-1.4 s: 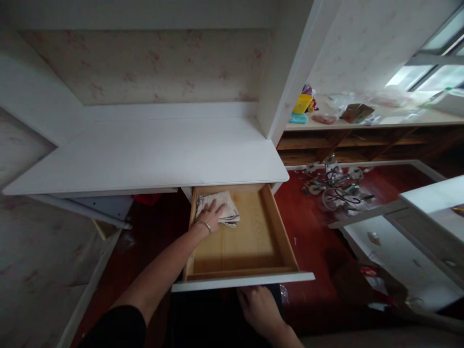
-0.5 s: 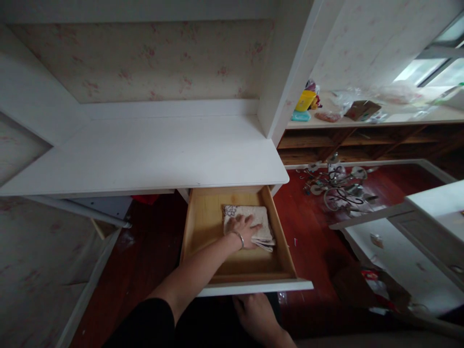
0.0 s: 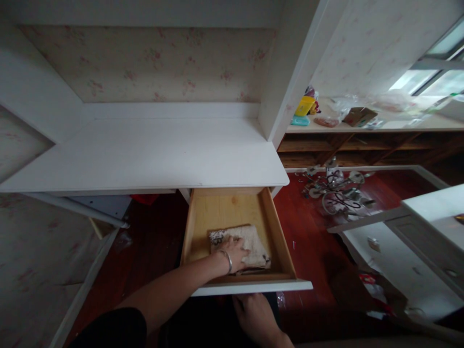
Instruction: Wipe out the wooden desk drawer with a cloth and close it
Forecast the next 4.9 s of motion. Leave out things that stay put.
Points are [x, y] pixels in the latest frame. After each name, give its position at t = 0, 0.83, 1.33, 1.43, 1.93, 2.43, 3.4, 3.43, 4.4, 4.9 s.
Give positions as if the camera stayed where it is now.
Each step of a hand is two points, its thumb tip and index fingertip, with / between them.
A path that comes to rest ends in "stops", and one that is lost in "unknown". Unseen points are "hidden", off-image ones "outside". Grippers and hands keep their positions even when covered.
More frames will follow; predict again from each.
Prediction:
beige patterned cloth: [241, 247] [222, 212] [249, 216] [250, 223] [239, 245] [243, 238] [251, 225] [250, 231] [220, 215] [248, 211]
left hand: [249, 267]/[250, 253] [226, 220]/[231, 210] [257, 227]/[262, 218] [257, 236]/[263, 227] [236, 261]/[244, 252] unknown

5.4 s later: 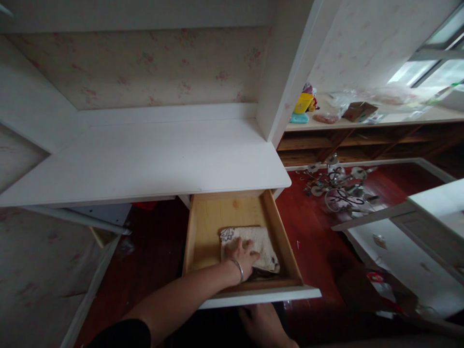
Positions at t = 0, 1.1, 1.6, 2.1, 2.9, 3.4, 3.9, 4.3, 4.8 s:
beige patterned cloth: [251, 250] [245, 215] [257, 247] [228, 253] [243, 215] [255, 243] [224, 254] [219, 226] [231, 217]
left hand: [252, 272]/[261, 258] [248, 230]/[253, 216] [256, 264]/[265, 252] [219, 271]/[231, 259] [241, 225]/[249, 216] [253, 256]/[262, 249] [214, 269]/[229, 261] [215, 236]/[225, 228] [243, 245]/[241, 215]

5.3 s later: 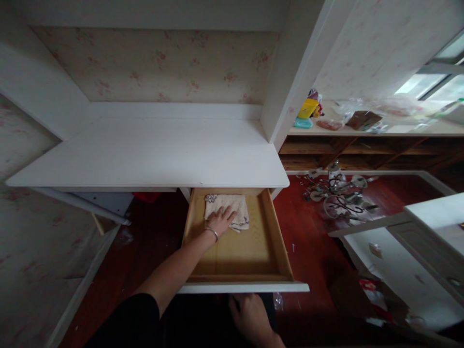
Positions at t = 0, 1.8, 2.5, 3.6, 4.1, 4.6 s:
beige patterned cloth: [228, 212] hidden [208, 258] [208, 218] [220, 204] [260, 209]

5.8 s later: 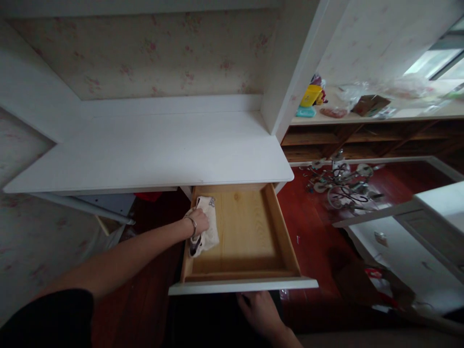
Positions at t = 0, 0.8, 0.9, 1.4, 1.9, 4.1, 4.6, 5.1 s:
beige patterned cloth: [205, 226] [210, 219] [207, 217] [233, 200] [263, 211] [219, 205] [253, 204] [270, 248]
left hand: [199, 226]/[199, 229] [203, 220]/[205, 214] [204, 216]/[204, 212] [241, 197]/[238, 192] [270, 223]/[272, 216] [221, 200]/[221, 197] [259, 204]/[259, 198] [265, 260]/[274, 258]

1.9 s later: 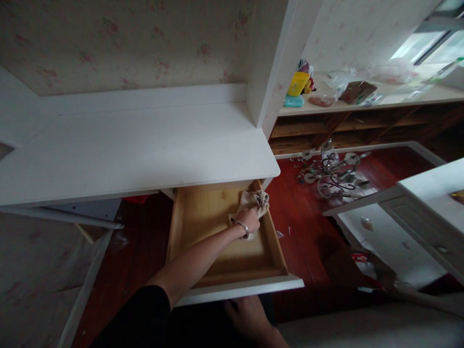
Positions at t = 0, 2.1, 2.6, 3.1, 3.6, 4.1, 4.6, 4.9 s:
beige patterned cloth: [251, 210] [204, 207] [240, 203] [257, 249] [189, 248] [192, 211] [194, 233] [187, 218]
left hand: [257, 222]/[260, 214] [205, 201]/[205, 198] [246, 202]/[246, 196] [252, 262]/[261, 258] [185, 253]/[189, 255] [187, 210]/[193, 211] [185, 230]/[192, 220] [185, 216]/[187, 211]

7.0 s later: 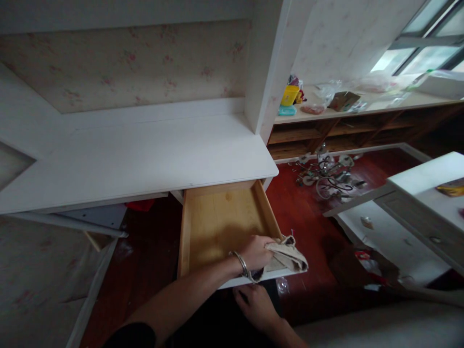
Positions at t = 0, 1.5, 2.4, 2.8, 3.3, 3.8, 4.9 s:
beige patterned cloth: [283, 256] [286, 251] [185, 251] [192, 205] [192, 266] [286, 263] [292, 239]
left hand: [271, 252]/[278, 253] [287, 270]/[289, 261] [176, 247]/[178, 254] [180, 205]/[188, 204] [181, 278]/[185, 282] [270, 264]/[277, 265] [294, 237]/[309, 229]

